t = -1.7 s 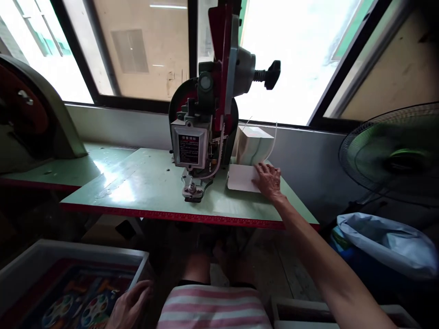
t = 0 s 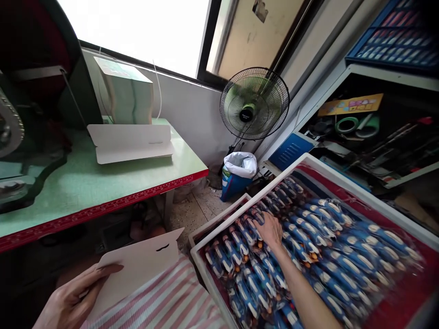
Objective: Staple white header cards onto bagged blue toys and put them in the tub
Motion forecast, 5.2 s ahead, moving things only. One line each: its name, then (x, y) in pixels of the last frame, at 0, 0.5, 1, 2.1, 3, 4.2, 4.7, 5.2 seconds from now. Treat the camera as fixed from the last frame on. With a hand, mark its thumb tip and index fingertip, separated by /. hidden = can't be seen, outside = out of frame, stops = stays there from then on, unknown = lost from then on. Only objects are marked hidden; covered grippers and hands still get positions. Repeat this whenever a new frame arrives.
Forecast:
white header card with printed front: (137, 270) (144, 257) (151, 245) (50, 304) outside (1, 289) (3, 312) (7, 303)
bagged blue toy with orange hammer: hidden (262, 228) (240, 237) outside outside outside outside outside
right hand: (256, 219)/(261, 212) (262, 214)/(261, 218) (259, 204)/(251, 203) (121, 230)/(122, 233) (86, 248)/(92, 257) (101, 236)/(109, 223) (104, 243)/(101, 249) (92, 251)/(94, 240)

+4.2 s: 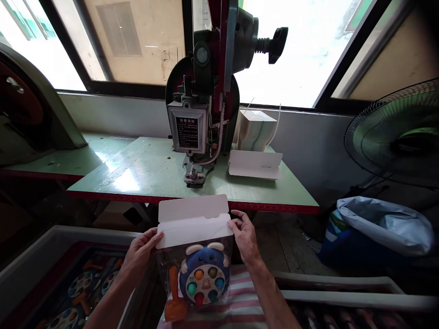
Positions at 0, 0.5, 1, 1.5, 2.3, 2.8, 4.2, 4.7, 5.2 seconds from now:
white header card with printed front: (194, 220) (194, 232) (195, 229) (194, 228) (199, 217) (208, 172) (190, 165) (179, 164) (165, 169)
bagged blue toy with orange hammer: (201, 276) (200, 279) (200, 277) (201, 275) (203, 255) (208, 210) (191, 202) (186, 203) (171, 206)
left hand: (166, 233)/(167, 228) (163, 237)/(165, 238) (160, 239)/(167, 234) (164, 239)/(168, 233) (169, 227)/(168, 226) (185, 172)/(180, 172) (165, 165)/(159, 166) (169, 169)/(171, 174) (153, 176)/(153, 179)
right hand: (229, 219)/(231, 213) (231, 225)/(227, 228) (226, 225)/(225, 219) (226, 225)/(227, 220) (233, 215)/(237, 211) (234, 172)/(239, 174) (216, 165)/(221, 166) (207, 174)/(203, 179) (194, 178)/(192, 185)

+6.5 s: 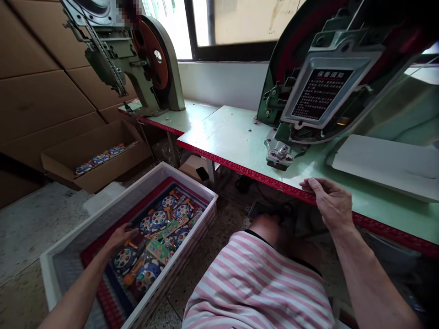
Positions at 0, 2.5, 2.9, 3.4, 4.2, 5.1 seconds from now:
white header card with printed front: (388, 166) (402, 159) (311, 252) (291, 250) (319, 256) (304, 257)
bagged blue toy with orange hammer: hidden hidden hidden outside outside (319, 270)
right hand: (308, 178)/(305, 181) outside (381, 268)/(366, 264) outside unknown

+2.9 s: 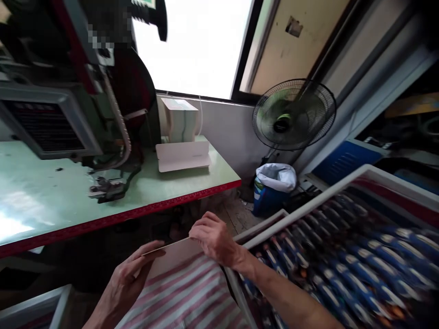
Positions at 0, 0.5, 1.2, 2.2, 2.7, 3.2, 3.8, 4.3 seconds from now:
white header card with printed front: (175, 256) (178, 259) (193, 243) (173, 265) (150, 259) (139, 259) (116, 261) (112, 250)
bagged blue toy with orange hammer: hidden (291, 253) (283, 246) (172, 276) (161, 290) (159, 291) (137, 305) (133, 308)
left hand: (153, 261)/(165, 254) (154, 266)/(162, 261) (182, 263)/(187, 247) (152, 281)/(157, 282) (115, 278)/(136, 268) (97, 280)/(115, 277) (68, 292)/(90, 281) (63, 289)/(56, 262)
right hand: (193, 235)/(189, 239) (291, 245)/(296, 237) (296, 223)/(294, 231) (196, 218)/(191, 227) (190, 221)/(186, 230) (186, 225)/(183, 227) (165, 232)/(161, 237) (162, 231)/(162, 238)

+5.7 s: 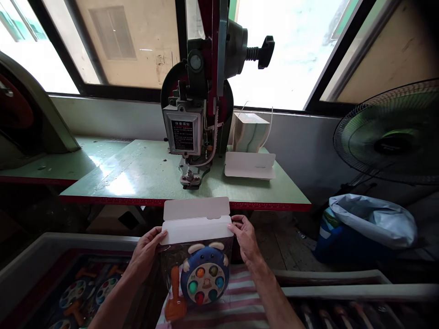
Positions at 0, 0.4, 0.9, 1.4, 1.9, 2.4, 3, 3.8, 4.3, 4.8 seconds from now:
white header card with printed front: (197, 219) (198, 231) (197, 231) (197, 228) (201, 220) (207, 176) (209, 171) (188, 167) (187, 169) (168, 169)
bagged blue toy with orange hammer: (202, 276) (200, 280) (201, 278) (202, 276) (203, 257) (205, 214) (205, 206) (188, 203) (189, 205) (172, 206)
left hand: (169, 230)/(169, 231) (168, 233)/(167, 220) (166, 238)/(172, 234) (170, 238)/(174, 231) (173, 226)/(170, 224) (183, 174)/(177, 176) (183, 168)/(177, 169) (163, 168)/(154, 170) (166, 170)/(167, 174) (156, 175)/(157, 179)
right hand: (227, 223)/(232, 220) (230, 228)/(226, 219) (228, 228)/(224, 224) (228, 226)/(228, 223) (232, 218)/(237, 217) (233, 178)/(238, 180) (231, 171)/(235, 171) (212, 165)/(216, 167) (212, 166)/(217, 166) (197, 179)/(195, 185)

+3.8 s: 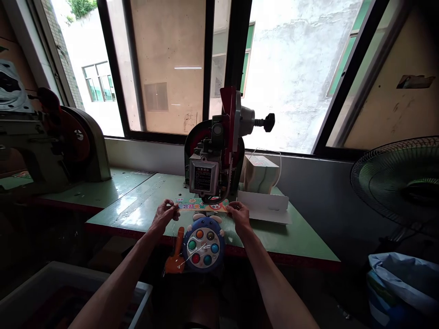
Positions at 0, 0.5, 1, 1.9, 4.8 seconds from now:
white header card with printed front: (202, 205) (201, 206) (185, 206) (145, 221) hidden
bagged blue toy with orange hammer: (200, 244) (200, 246) (184, 246) (136, 265) hidden
left hand: (180, 204)/(172, 205) (183, 207)/(183, 210) (173, 210)/(173, 215) (129, 228)/(130, 233) (192, 290)/(195, 286)
right hand: (225, 204)/(229, 206) (225, 205)/(229, 205) (210, 218)/(208, 224) (215, 223)/(213, 231) (272, 211)/(265, 211)

